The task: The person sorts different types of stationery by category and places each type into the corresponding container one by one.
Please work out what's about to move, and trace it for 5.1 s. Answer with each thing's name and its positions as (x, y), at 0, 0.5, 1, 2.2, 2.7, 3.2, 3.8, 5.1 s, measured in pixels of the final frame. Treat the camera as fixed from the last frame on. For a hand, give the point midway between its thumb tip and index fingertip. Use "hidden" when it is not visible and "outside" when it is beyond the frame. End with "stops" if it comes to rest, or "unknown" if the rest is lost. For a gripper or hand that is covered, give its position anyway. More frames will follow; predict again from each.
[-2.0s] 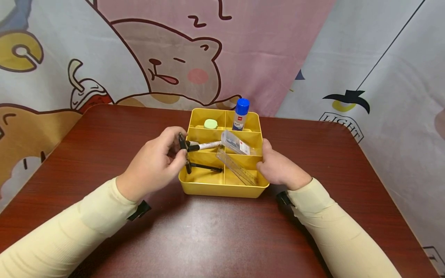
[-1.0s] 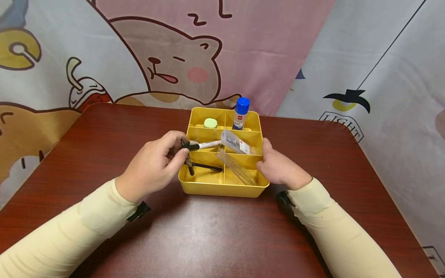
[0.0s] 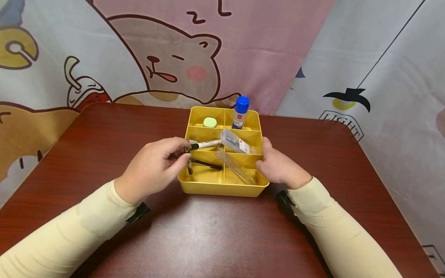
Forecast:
black gel pen: (189, 161) (188, 163) (189, 166) (192, 163) (194, 164) stops
left hand: (192, 155) (189, 157) (188, 159) (186, 164) stops

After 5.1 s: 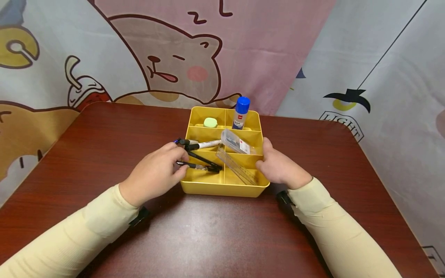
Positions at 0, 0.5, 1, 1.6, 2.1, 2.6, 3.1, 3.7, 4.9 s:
blue pen: (170, 145) (170, 145) (170, 145) (170, 145) (160, 150) (160, 146) (154, 133) (151, 131) (153, 139)
left hand: (187, 165) (189, 164) (177, 153) (150, 151) (145, 159) (151, 153) (149, 144) (152, 140) (164, 144)

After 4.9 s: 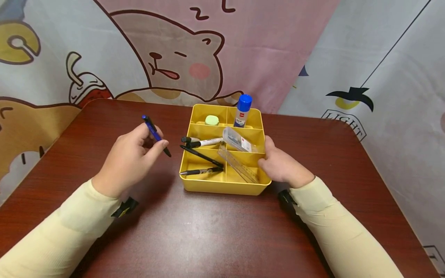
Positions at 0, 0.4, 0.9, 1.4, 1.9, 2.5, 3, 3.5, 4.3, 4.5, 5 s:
blue pen: (156, 136) (167, 145) (172, 150) (172, 151) (174, 153) (176, 156) (178, 157) (176, 154) (171, 150) (168, 147) (157, 146)
left hand: (166, 142) (175, 149) (181, 155) (182, 157) (184, 160) (185, 163) (185, 164) (183, 162) (178, 152) (174, 149) (168, 145)

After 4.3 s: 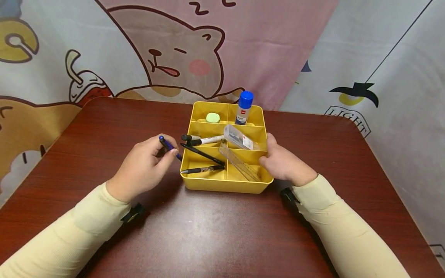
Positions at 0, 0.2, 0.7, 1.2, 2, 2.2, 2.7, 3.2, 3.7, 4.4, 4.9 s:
blue pen: (171, 148) (168, 146) (157, 145) (171, 149) (185, 161) (184, 162) (182, 166) (192, 166) (196, 169) stops
left hand: (178, 151) (174, 148) (167, 144) (174, 146) (190, 162) (191, 163) (188, 158) (189, 164) (193, 165) (161, 137) (159, 133)
right hand: (265, 146) (265, 146) (265, 147) (265, 146) (265, 147) (265, 147) (265, 147) (265, 146) (265, 147) (274, 138) (291, 130)

